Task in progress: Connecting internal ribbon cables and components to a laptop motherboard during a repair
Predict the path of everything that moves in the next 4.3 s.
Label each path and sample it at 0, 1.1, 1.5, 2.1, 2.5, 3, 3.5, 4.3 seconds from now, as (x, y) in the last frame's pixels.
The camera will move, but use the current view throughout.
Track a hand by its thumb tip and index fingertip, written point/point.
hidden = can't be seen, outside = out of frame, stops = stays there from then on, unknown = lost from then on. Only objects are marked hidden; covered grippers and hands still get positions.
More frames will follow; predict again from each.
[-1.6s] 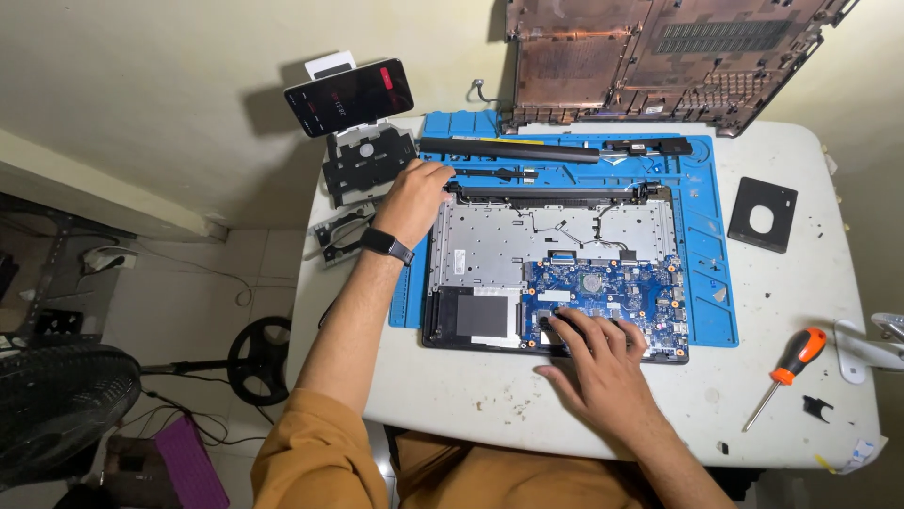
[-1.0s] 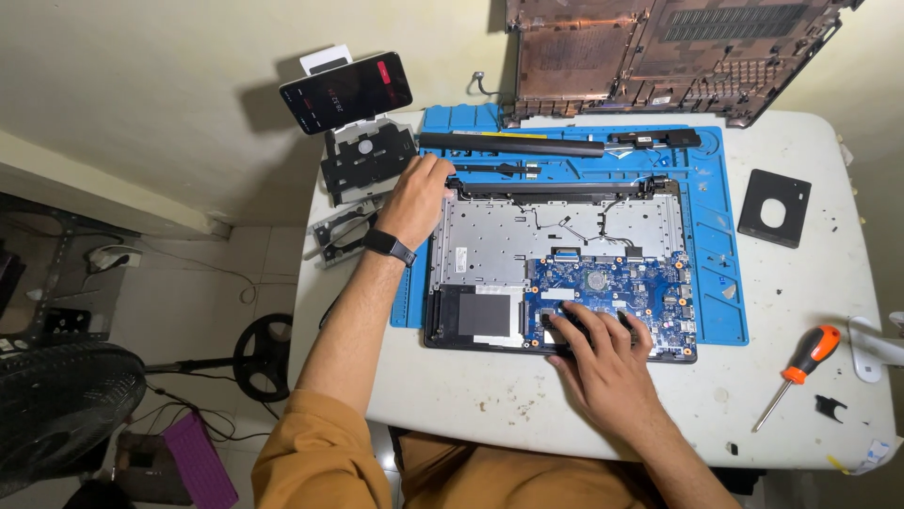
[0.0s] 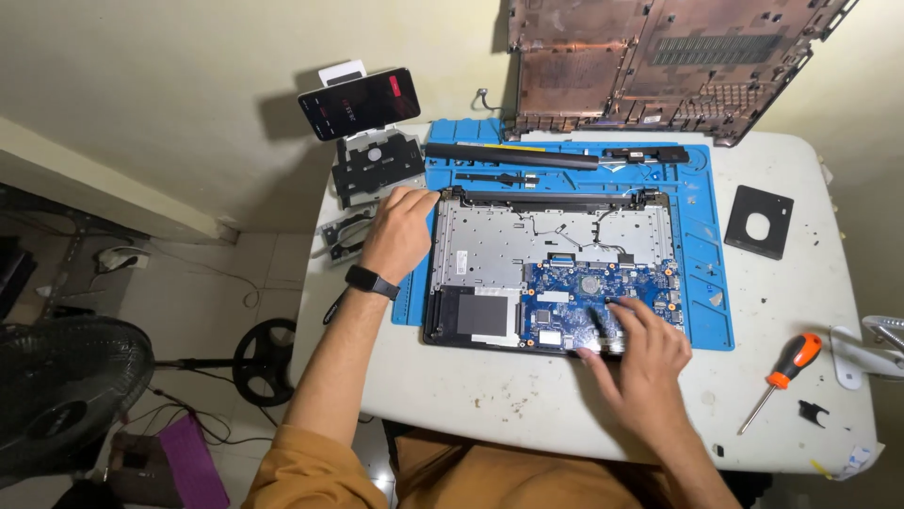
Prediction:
black precision screwdriver with blue cap: hidden hidden hidden (392, 279) (392, 279) (386, 291) (390, 295) (490, 195)
left hand: (411, 215)/(437, 196) (443, 227)/(453, 202) (444, 233)/(456, 201) (437, 305)/(430, 277) (437, 309)/(430, 286) (388, 303)/(383, 305) (383, 321)/(379, 312) (495, 192)/(493, 190)
right hand: (580, 353)/(613, 306) (671, 241)/(657, 208) (669, 236)/(655, 210) (672, 305)/(684, 270) (688, 323)/(695, 291) (691, 332)/(699, 328) (693, 346)/(692, 352) (592, 229)/(588, 219)

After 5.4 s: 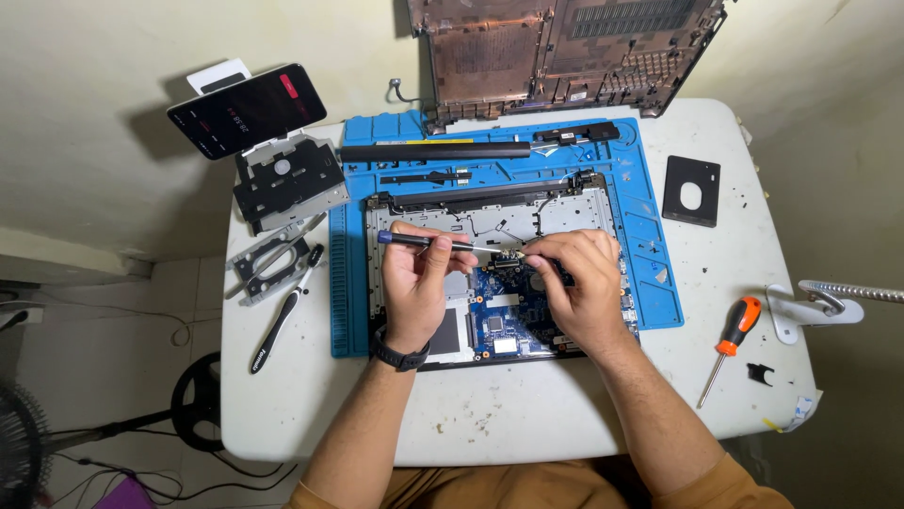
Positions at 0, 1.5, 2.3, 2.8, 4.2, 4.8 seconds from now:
black precision screwdriver with blue cap: (444, 245) (445, 244) (456, 250) (466, 263) (446, 247) (454, 250)
left hand: (442, 237)/(439, 239) (443, 238)/(442, 238) (459, 248)/(455, 248) (476, 260)/(472, 261) (439, 240)/(438, 240) (450, 245)/(448, 245)
right hand: (528, 252)/(525, 249) (524, 255)/(524, 254) (522, 256)/(522, 255) (534, 249)/(535, 247) (543, 248)/(544, 250) (522, 255)/(526, 256)

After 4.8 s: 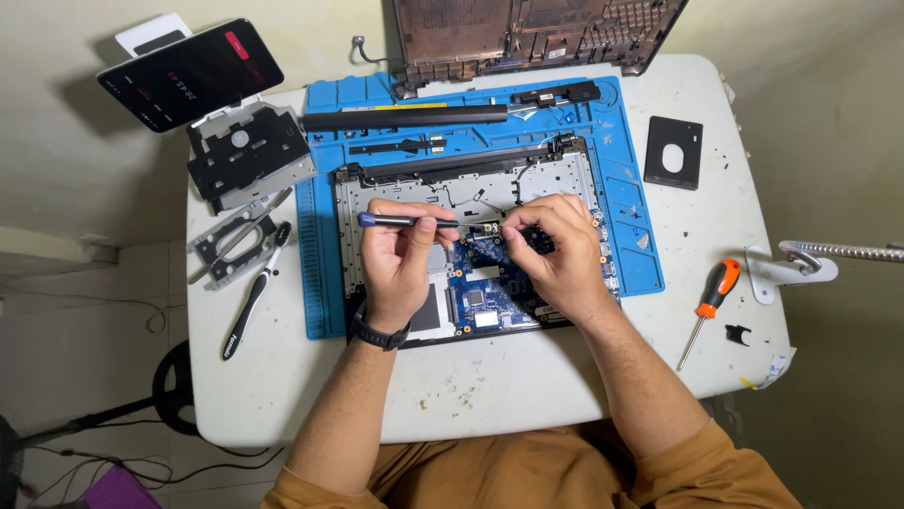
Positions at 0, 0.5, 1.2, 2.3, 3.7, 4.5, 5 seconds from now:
black precision screwdriver with blue cap: (431, 222) (432, 229) (430, 226) (425, 223) (435, 229) (439, 230) (441, 242)
left hand: (426, 216)/(424, 216) (433, 226)/(428, 223) (429, 220)/(425, 218) (421, 213)/(416, 217) (444, 226)/(437, 225) (444, 228)/(440, 226) (458, 235)/(447, 236)

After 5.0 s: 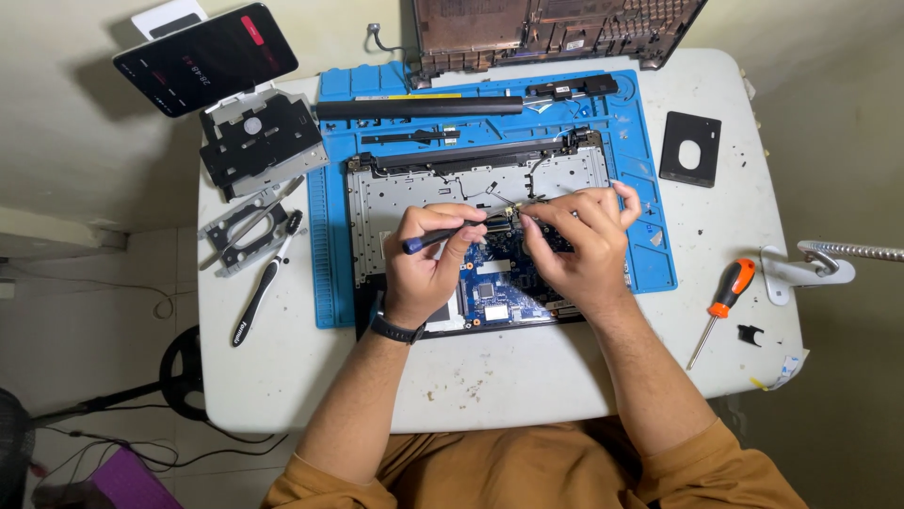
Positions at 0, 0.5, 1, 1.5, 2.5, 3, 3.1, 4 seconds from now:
black precision screwdriver with blue cap: (455, 232) (461, 236) (445, 232) (415, 234) (411, 226) (419, 236) (425, 251) (422, 221)
left hand: (472, 225)/(461, 226) (481, 228)/(470, 231) (454, 229)/(447, 229) (405, 235)/(402, 234) (402, 223)/(397, 225) (414, 235)/(408, 236) (431, 248)/(423, 251) (410, 219)/(403, 220)
right hand: (525, 216)/(526, 215) (524, 212)/(525, 216) (547, 204)/(539, 208) (551, 199)/(544, 204) (549, 197)/(541, 200) (547, 198)/(546, 197) (551, 194)/(547, 193) (560, 198)/(556, 201)

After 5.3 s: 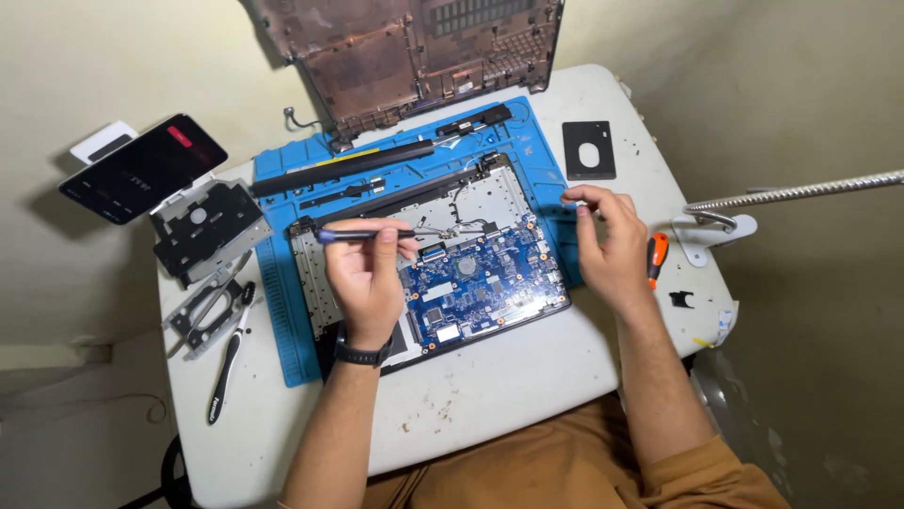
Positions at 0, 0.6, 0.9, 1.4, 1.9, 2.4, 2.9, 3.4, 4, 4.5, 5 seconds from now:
black precision screwdriver with blue cap: (390, 233) (515, 159) (519, 156) (523, 156) (543, 160) (542, 147) stops
left hand: (387, 226)/(382, 227) (526, 155)/(513, 154) (531, 155)/(518, 153) (538, 155)/(524, 155) (545, 170)/(549, 124) (549, 149)/(557, 116) (551, 147)/(552, 112) (544, 152)/(556, 120) (556, 150)/(558, 118) stops
right hand: (584, 207)/(566, 193) (564, 229)/(546, 198) (562, 228)/(545, 197) (560, 228)/(544, 199) (558, 231)/(549, 202) (540, 232)/(547, 202) (540, 229)/(547, 202) (542, 228)/(551, 202) (535, 225)/(542, 208) stops

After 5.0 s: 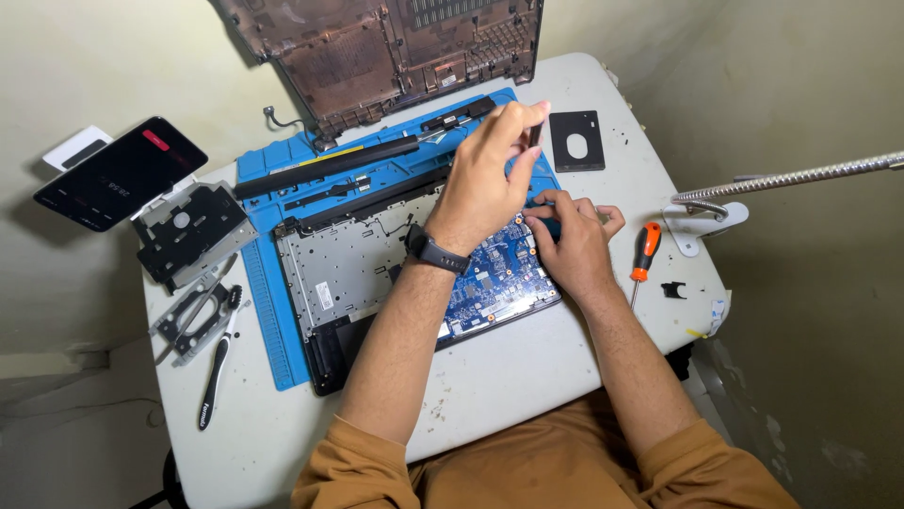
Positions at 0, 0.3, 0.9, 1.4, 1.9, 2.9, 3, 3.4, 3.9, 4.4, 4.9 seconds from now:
black precision screwdriver with blue cap: (534, 141) (530, 141) (531, 143) (543, 146) (529, 142) (328, 240) (328, 241) (340, 241) (347, 243) (349, 245) (312, 244)
left hand: (540, 145)/(545, 111) (536, 145)/(544, 110) (550, 149)/(543, 101) (557, 147)/(568, 109) (543, 143)/(538, 100) (325, 236)/(264, 227) (325, 237)/(265, 225) (336, 238)/(277, 224) (347, 241)/(286, 225) (347, 241)/(288, 227) (301, 242)/(240, 242)
right hand: (529, 219)/(537, 204) (529, 218)/(537, 203) (528, 218)/(537, 205) (530, 219)/(537, 206) (529, 222)/(535, 210) (396, 238)/(391, 235) (399, 239)/(395, 238) (408, 251)/(403, 250) (414, 258)/(415, 256) (415, 252)/(419, 256) (432, 228)/(425, 228)

